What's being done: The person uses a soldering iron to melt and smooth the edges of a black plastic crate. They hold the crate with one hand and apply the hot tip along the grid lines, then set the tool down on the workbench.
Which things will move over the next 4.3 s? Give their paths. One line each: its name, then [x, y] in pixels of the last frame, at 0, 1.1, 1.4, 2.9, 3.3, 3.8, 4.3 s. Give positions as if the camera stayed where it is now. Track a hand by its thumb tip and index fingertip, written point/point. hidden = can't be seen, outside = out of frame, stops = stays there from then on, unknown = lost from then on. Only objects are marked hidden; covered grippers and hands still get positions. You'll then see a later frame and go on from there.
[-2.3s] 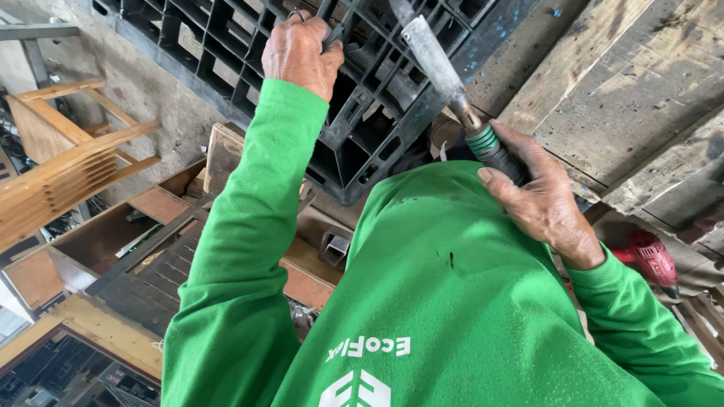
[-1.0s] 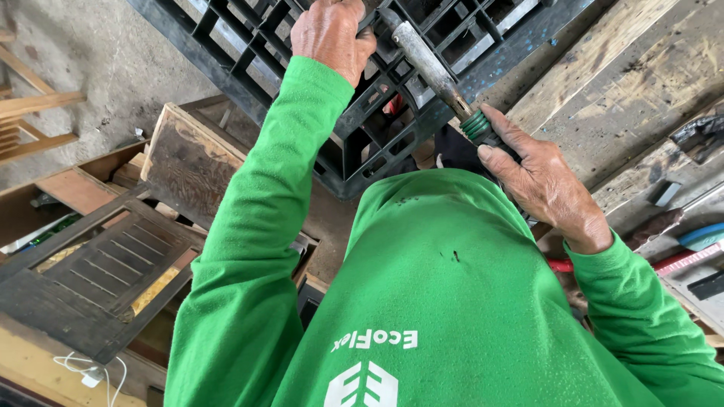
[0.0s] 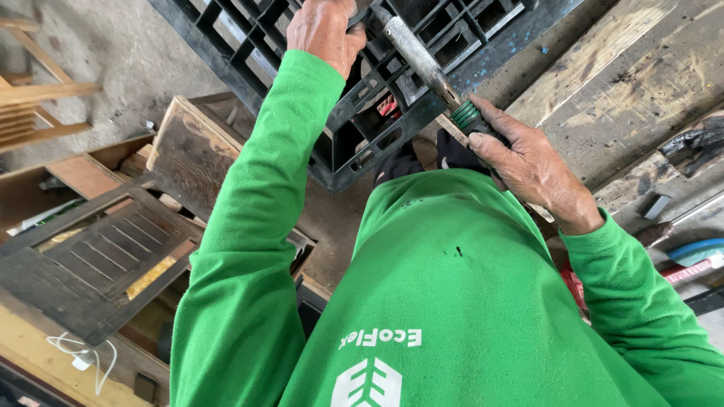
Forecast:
soldering iron with green and black handle: [449, 96] [421, 131] [417, 129] [409, 131] [412, 132] [419, 134] [437, 139]
small black plastic strip: [359, 16] [377, 7] [381, 8] outside outside [395, 1] [401, 11]
left hand: [360, 25]/[351, 9] [376, 24]/outside [379, 20]/outside [379, 12]/outside [381, 6]/outside [385, 16]/outside [389, 26]/outside
right hand: [472, 138]/[471, 99] [420, 181]/[433, 144] [415, 179]/[430, 144] [404, 179]/[424, 143] [410, 181]/[426, 144] [414, 189]/[428, 146] [431, 199]/[452, 149]

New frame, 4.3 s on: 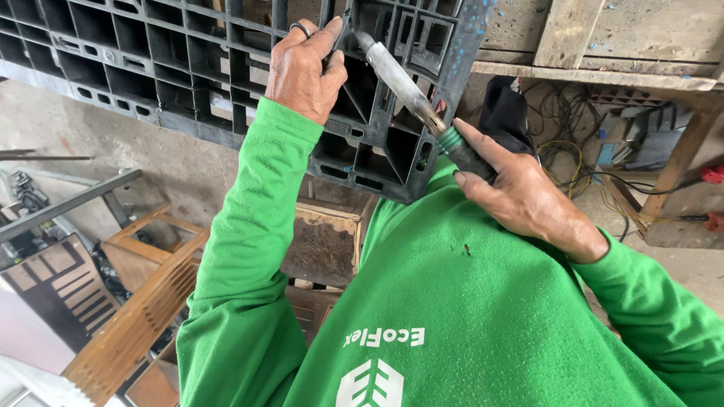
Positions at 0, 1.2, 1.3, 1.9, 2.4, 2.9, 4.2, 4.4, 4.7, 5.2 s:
soldering iron with green and black handle: [434, 122] [442, 115] [441, 114] [443, 109] [444, 106] [445, 101] [492, 88] [487, 92] [467, 114] [419, 124]
left hand: [338, 54]/[334, 19] [335, 61]/[333, 29] [335, 61]/[334, 28] [334, 62]/[334, 31] [334, 62]/[334, 31] [334, 64]/[333, 31] [333, 65]/[332, 30] stops
right hand: [460, 182]/[459, 120] [477, 167]/[466, 107] [477, 167]/[466, 108] [480, 159]/[465, 97] [485, 155]/[465, 90] [482, 150]/[465, 84] [526, 150]/[521, 81] [518, 153]/[512, 88] [505, 171]/[488, 118] [450, 176]/[440, 130]

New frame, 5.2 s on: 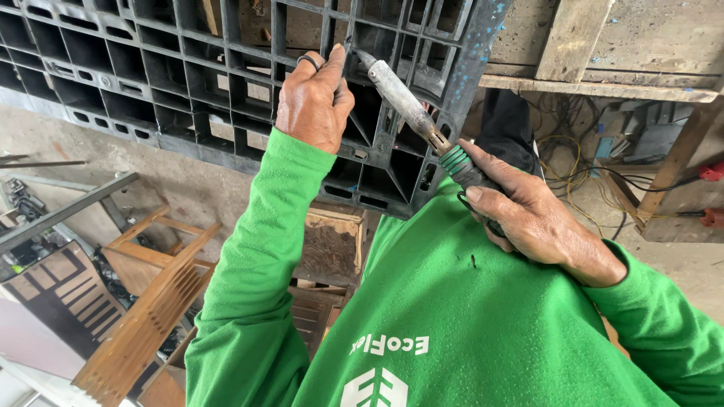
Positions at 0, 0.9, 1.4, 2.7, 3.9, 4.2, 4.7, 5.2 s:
soldering iron with green and black handle: [440, 144] [408, 141] [414, 128] [404, 141] [394, 154] [393, 156] [378, 161] [394, 152]
small black plastic strip: [344, 57] hidden hidden [318, 75] [308, 67] [309, 68] hidden hidden
left hand: [343, 83]/[338, 44] [334, 90]/[323, 54] [333, 95]/[323, 59] [323, 85]/[312, 60] [315, 78]/[307, 49] stops
right hand: [473, 197]/[460, 148] [447, 179]/[427, 145] [456, 157]/[438, 156] [443, 181]/[422, 154] [423, 205]/[410, 161] [422, 201]/[409, 163] [402, 209]/[392, 168] [425, 194]/[408, 157]

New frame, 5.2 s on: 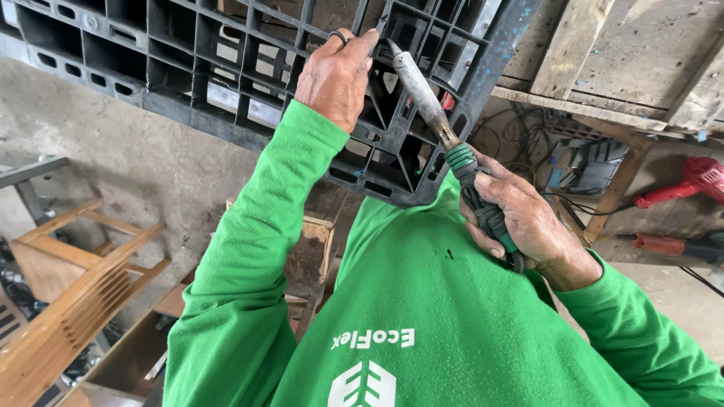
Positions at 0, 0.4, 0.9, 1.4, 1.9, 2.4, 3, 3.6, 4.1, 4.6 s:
soldering iron with green and black handle: [449, 139] [463, 136] [468, 136] [465, 137] [463, 137] [469, 133] [470, 136] [441, 162] [420, 167] [391, 175]
small black plastic strip: hidden hidden hidden hidden hidden hidden [365, 55] [345, 58] [335, 62] [327, 60]
left hand: [367, 60]/[373, 30] [373, 61]/[376, 30] [375, 60]/[379, 27] [373, 60]/[376, 29] [369, 68]/[373, 38] [366, 71]/[369, 42] [367, 62]/[369, 39] [362, 66]/[359, 41] [355, 66]/[353, 46] [343, 65]/[344, 46]
right hand: [484, 178]/[454, 148] [502, 174]/[471, 144] [508, 177]/[475, 144] [506, 174]/[472, 144] [507, 171]/[471, 145] [518, 167]/[483, 143] [511, 177]/[478, 144] [468, 208]/[452, 169] [443, 217]/[431, 175] [406, 227]/[401, 184]

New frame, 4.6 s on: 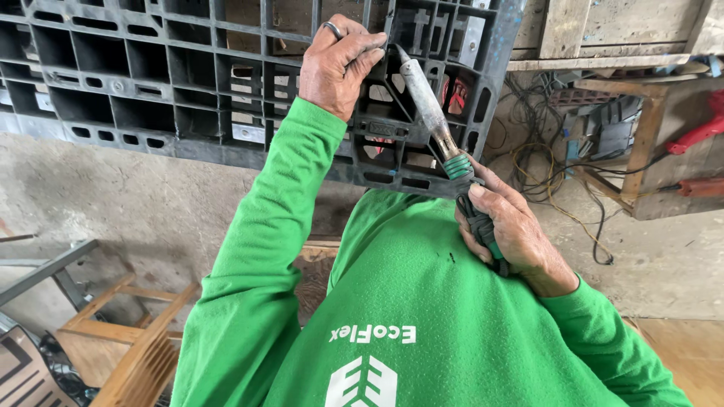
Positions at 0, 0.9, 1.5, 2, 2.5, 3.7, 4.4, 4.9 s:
soldering iron with green and black handle: [448, 147] [458, 135] [521, 67] [534, 51] [537, 39] outside [528, 14] [535, 18]
small black plastic strip: [368, 53] [373, 48] [379, 47] [384, 51] [388, 57] [389, 54] [384, 54] [379, 54]
left hand: [382, 56]/[383, 35] [386, 47]/[385, 29] [402, 37]/[393, 23] [405, 45]/[392, 29] [407, 50]/[390, 43] [408, 44]/[390, 36] [403, 46]/[387, 30] [400, 42]/[386, 32]
right hand: [477, 191]/[457, 156] [478, 175]/[470, 141] [558, 103]/[546, 57] [577, 78]/[556, 37] [580, 64]/[557, 17] outside [590, 20]/[554, 0] [601, 21]/[559, 6]

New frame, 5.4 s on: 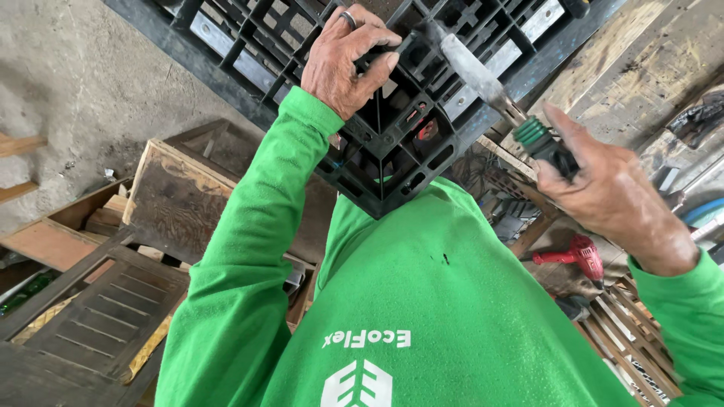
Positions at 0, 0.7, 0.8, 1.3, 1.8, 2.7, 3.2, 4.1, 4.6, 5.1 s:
soldering iron with green and black handle: [514, 115] [523, 46] [524, 46] [528, 48] [532, 53] [515, 52] [525, 46] [529, 52] [534, 51] [527, 53]
right hand: [542, 165]/[545, 107] [590, 89]/[545, 45] [596, 83]/[551, 41] [598, 87]/[551, 42] [599, 82]/[556, 43] [593, 76]/[530, 42] [599, 76]/[547, 37] [596, 84]/[565, 46] [602, 81]/[567, 44] [595, 89]/[560, 46]

